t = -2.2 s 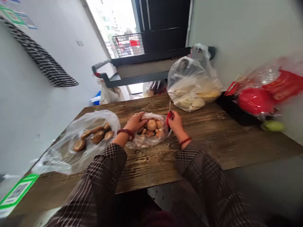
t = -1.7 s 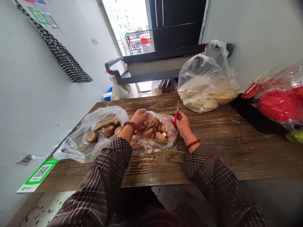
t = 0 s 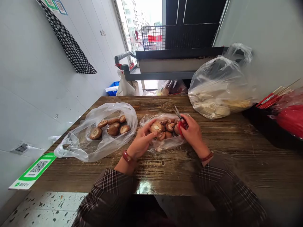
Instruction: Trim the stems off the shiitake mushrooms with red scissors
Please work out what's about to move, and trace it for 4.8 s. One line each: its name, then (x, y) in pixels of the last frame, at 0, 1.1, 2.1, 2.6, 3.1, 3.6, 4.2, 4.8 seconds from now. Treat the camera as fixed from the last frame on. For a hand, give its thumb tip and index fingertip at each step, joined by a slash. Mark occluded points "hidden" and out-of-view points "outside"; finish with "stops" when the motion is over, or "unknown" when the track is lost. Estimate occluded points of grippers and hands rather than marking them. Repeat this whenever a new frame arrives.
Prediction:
red-handled scissors: (181, 120) (169, 132) (169, 135) stops
shiitake mushroom: (157, 129) (150, 126) (151, 128) (153, 129) (151, 128) stops
left hand: (159, 133)/(158, 120) (149, 129)/(150, 119) (148, 128)/(152, 121) (155, 134)/(155, 122) (150, 130)/(153, 122) (147, 126)/(151, 121) (155, 135)/(155, 123) (150, 130)/(152, 122)
right hand: (180, 124)/(178, 115) (171, 137)/(165, 128) (172, 138)/(167, 131) stops

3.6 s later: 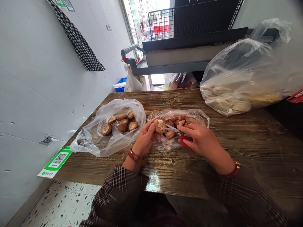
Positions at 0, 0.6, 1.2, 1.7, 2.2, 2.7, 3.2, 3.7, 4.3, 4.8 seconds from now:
red-handled scissors: (180, 132) (181, 134) (179, 133) (180, 135) (181, 132) (184, 130) (181, 135) (180, 137) (185, 126) (179, 128)
shiitake mushroom: (160, 126) (161, 127) (160, 127) (162, 130) (159, 125) (160, 128) (162, 130) (162, 132) (167, 129) (170, 133)
left hand: (156, 123)/(160, 117) (165, 132)/(164, 119) (160, 127)/(161, 119) (157, 124)/(162, 124) (160, 127)/(159, 119) (157, 124)/(163, 121) (161, 125)/(167, 125) (161, 126)/(168, 127) (165, 130)/(167, 123) (175, 142)/(175, 124)
right hand: (182, 137)/(176, 128) (183, 138)/(177, 129) (183, 137)/(176, 129) (183, 137)/(177, 130) (183, 137)/(177, 127) (187, 133)/(180, 125) (184, 138)/(178, 130) (182, 139)/(174, 132) (177, 134)/(180, 120) (176, 135)/(175, 123)

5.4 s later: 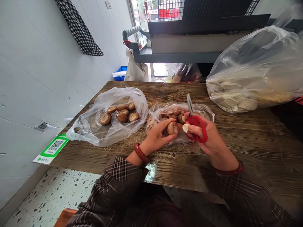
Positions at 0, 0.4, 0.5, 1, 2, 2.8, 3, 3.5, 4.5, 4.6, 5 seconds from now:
red-handled scissors: (193, 118) (200, 110) (203, 109) (200, 111) (199, 112) (185, 123) (182, 124) stops
shiitake mushroom: (172, 129) (167, 123) (155, 114) (114, 118) (126, 122) stops
shiitake mushroom: hidden hidden hidden hidden (172, 123) (162, 113) (162, 112) (164, 115) (168, 116) (167, 116) (164, 112)
left hand: (178, 138)/(178, 121) (171, 130)/(169, 112) (160, 120)/(155, 104) (120, 119)/(114, 106) (175, 129)/(178, 123) (165, 119)/(161, 104) (165, 118)/(161, 105) (168, 120)/(165, 108) (165, 116)/(165, 111) (164, 115)/(165, 112) (164, 118)/(163, 106)
right hand: (183, 125)/(183, 116) (192, 115)/(198, 105) (194, 114)/(200, 105) (191, 117)/(197, 106) (190, 117)/(194, 106) (183, 130)/(180, 117) (185, 129)/(179, 119) (183, 129)/(178, 121) (185, 130)/(180, 122) (185, 129)/(180, 120) (183, 131)/(179, 122)

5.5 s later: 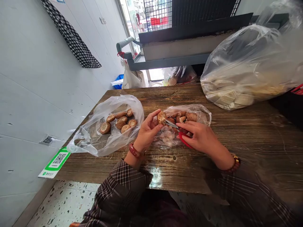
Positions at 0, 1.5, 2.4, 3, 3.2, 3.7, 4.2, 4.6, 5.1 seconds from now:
red-handled scissors: (178, 129) (180, 127) (182, 133) (181, 128) (187, 120) (183, 120) (184, 123) (194, 112) (195, 112)
shiitake mushroom: (161, 118) (161, 119) (163, 126) (160, 121) (168, 124) (175, 130) (169, 124) (160, 117) (118, 120)
left hand: (165, 126)/(162, 110) (158, 118)/(161, 114) (163, 120)/(166, 122) (157, 116)/(160, 114) (162, 122)/(167, 115) (175, 134)/(177, 124) (168, 126)/(169, 119) (159, 120)/(158, 111) (122, 123)/(115, 114)
right hand: (181, 134)/(176, 125) (183, 131)/(178, 123) (185, 135)/(177, 129) (181, 133)/(177, 126) (181, 128)/(181, 117) (178, 129)/(179, 114) (177, 132)/(179, 118) (187, 119)/(191, 106) (187, 121)/(191, 107)

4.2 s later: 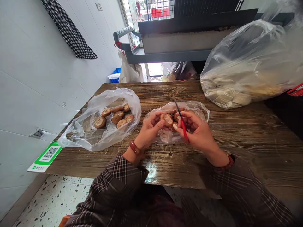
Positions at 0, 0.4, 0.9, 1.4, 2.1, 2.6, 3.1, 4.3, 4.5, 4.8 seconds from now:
red-handled scissors: (182, 120) (192, 109) (193, 109) (191, 111) (181, 117) (173, 124) (181, 116) (184, 116) (184, 116) (180, 121)
small clear plastic bag of mushrooms: (176, 122) (176, 122) (176, 122) (176, 122) (175, 128) (165, 129) (165, 125) (169, 123) stops
shiitake mushroom: (167, 120) (157, 113) (115, 114) (116, 116) (118, 118) stops
shiitake mushroom: hidden hidden hidden hidden hidden hidden (150, 121) (160, 118) (162, 120) (155, 117)
left hand: (166, 122)/(167, 115) (157, 116)/(156, 107) (118, 117)/(111, 108) (119, 124)/(121, 117) (166, 144)/(159, 143) (145, 140)/(141, 129) (149, 125)/(148, 116) (160, 114)/(156, 114) (163, 117)/(162, 112) (154, 114)/(156, 113)
right hand: (175, 129)/(177, 115) (185, 116)/(190, 103) (185, 118)/(190, 104) (184, 119)/(188, 106) (177, 125)/(177, 112) (170, 134)/(168, 120) (175, 124)/(177, 111) (177, 123)/(179, 110) (178, 123)/(180, 111) (178, 128)/(176, 117)

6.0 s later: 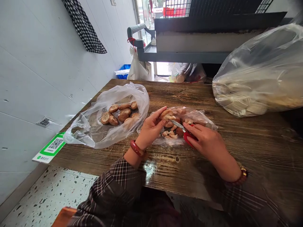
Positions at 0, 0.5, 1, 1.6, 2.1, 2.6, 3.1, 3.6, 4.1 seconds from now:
shiitake mushroom: (168, 117) (168, 118) (160, 113) (167, 118) (165, 115) (166, 115) (161, 114) (168, 117) (170, 119)
left hand: (169, 121)/(168, 107) (168, 120)/(168, 108) (160, 116)/(161, 108) (168, 120)/(169, 112) (166, 116)/(165, 110) (164, 114)/(165, 111) (161, 112)/(161, 111) (169, 121)/(168, 109) (173, 125)/(173, 111)

